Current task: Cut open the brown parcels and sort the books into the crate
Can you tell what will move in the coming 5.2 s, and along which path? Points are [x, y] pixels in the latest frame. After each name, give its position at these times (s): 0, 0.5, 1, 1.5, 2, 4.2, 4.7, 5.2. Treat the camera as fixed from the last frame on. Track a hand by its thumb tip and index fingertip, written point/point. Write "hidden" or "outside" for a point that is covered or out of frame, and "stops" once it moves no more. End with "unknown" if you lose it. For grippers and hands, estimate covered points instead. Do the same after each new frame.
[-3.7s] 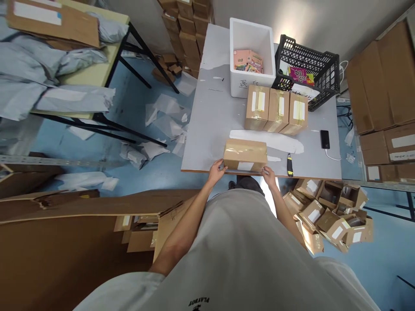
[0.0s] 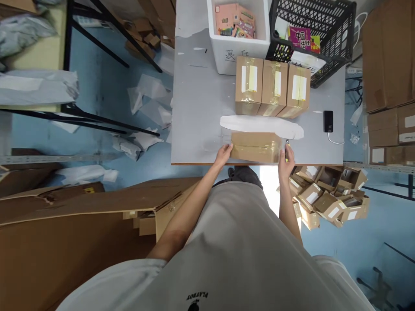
small taped brown parcel: [255, 147] [234, 147] [240, 145] [260, 149] [237, 148] [252, 148] [231, 148] [226, 151]
left hand: [234, 142]/[235, 146] [214, 147]/[213, 145] [217, 146]/[217, 143] [241, 148]/[236, 140] [218, 148]/[216, 146] [265, 176]/[266, 158] [216, 155]/[214, 153] unknown
right hand: [282, 150]/[284, 144] [256, 148]/[255, 143] [263, 146]/[261, 144] [271, 150]/[277, 143] [250, 147]/[249, 139] unknown

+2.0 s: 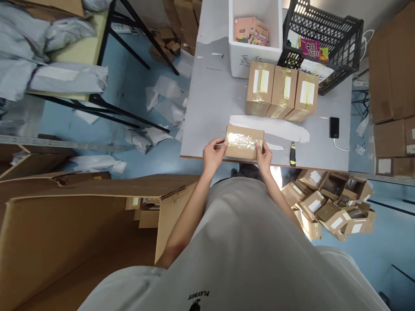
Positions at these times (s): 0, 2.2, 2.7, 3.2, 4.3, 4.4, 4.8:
small taped brown parcel: [244, 143] [259, 144] [238, 144] [234, 143] [238, 142] stops
row of three taped brown parcels: [283, 92] [283, 92] [283, 92] [283, 92] [283, 92] [281, 89] [270, 92]
left hand: [227, 141]/[225, 140] [270, 171]/[272, 155] [224, 149]/[222, 147] unknown

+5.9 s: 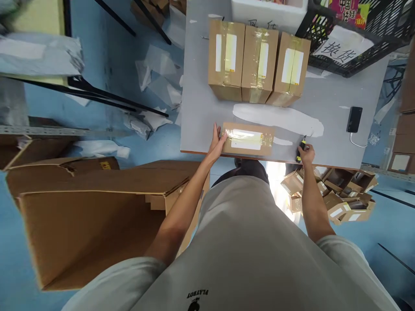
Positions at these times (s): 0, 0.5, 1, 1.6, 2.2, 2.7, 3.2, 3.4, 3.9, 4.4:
small taped brown parcel: [247, 140] [255, 143] [256, 143] [256, 142] [256, 142] [255, 142] [257, 143] [258, 143] [238, 145] [267, 140]
black and yellow utility knife: [301, 150] [277, 145] [244, 147] [245, 147] [241, 146] [266, 142] [292, 142] [297, 141] [272, 152] [294, 143]
left hand: [226, 131]/[215, 120] [243, 152]/[228, 131] [237, 154]/[235, 136] [238, 153]/[236, 135] [238, 154]/[237, 135] [237, 154]/[237, 135] [238, 152]/[237, 135] [237, 152]/[237, 135] [212, 151]/[210, 138] [247, 145]/[248, 136]
right hand: [299, 147]/[304, 146] [273, 143]/[274, 143] [247, 148]/[245, 145] [246, 147]/[245, 145] [236, 149]/[240, 143] [260, 144]/[263, 141] [292, 142]/[290, 140] [295, 142]/[294, 140] [266, 144]/[270, 149] [286, 138]/[288, 143]

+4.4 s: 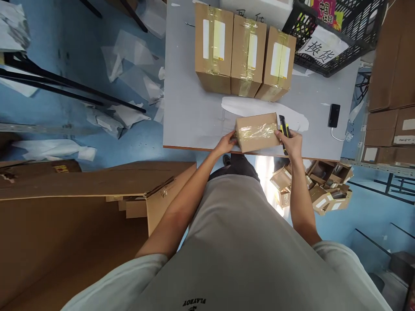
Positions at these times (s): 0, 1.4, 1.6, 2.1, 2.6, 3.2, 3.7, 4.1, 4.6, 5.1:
black and yellow utility knife: [285, 133] [247, 141] [243, 138] [244, 148] [245, 153] [287, 142] [283, 147] [279, 146] [278, 146] [279, 139]
left hand: [237, 139]/[238, 130] [243, 125]/[242, 119] [241, 124]/[240, 118] [241, 127]/[241, 122] [242, 126]/[240, 123] [243, 123]/[241, 120] [273, 142]/[277, 133] stops
right hand: [276, 129]/[278, 134] [247, 146]/[245, 138] [245, 145]/[244, 139] [248, 159]/[247, 155] [249, 161]/[246, 156] [281, 142]/[280, 147] [280, 149]/[278, 146] [278, 149]/[279, 140] [280, 150]/[280, 140] [280, 145]/[280, 137]

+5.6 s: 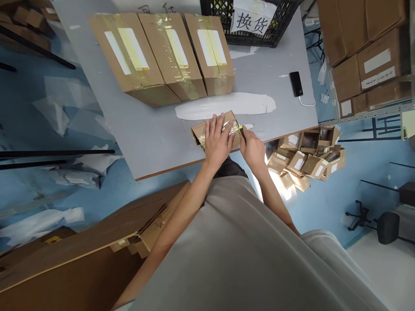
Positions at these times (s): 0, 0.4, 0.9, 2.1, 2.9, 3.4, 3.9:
small taped brown parcel: [217, 133] [217, 134] [221, 136] [220, 136] [207, 125] stops
black and yellow utility knife: [242, 131] [241, 130] [245, 135] [247, 142] [239, 130] [234, 128] [234, 125]
left hand: [235, 134]/[234, 121] [233, 134]/[235, 123] [235, 135]/[237, 126] [233, 135]/[232, 123] [231, 136]/[220, 112] stops
right hand: [244, 137]/[242, 126] [242, 136]/[242, 126] [247, 141]/[247, 133] [248, 147]/[248, 137] [240, 134]/[236, 123] [238, 133]/[235, 122] [236, 131]/[232, 117]

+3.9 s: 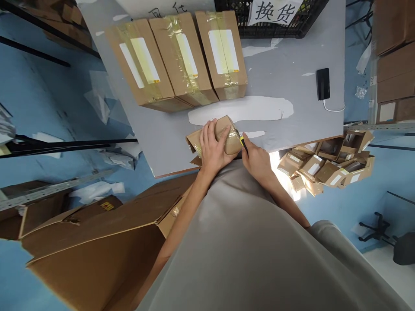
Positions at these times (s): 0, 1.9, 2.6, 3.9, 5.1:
small taped brown parcel: [214, 140] [212, 141] [238, 140] [234, 137] [240, 138]
black and yellow utility knife: [243, 142] [254, 127] [269, 125] [228, 141] [256, 137]
left hand: [241, 151]/[230, 126] [192, 151]/[178, 140] [212, 146]/[213, 142] [219, 150]/[214, 136] [232, 141]/[229, 125]
right hand: [244, 149]/[242, 132] [242, 122]/[250, 131] [262, 127]/[264, 130] [225, 146]/[229, 140] [265, 138]/[259, 138]

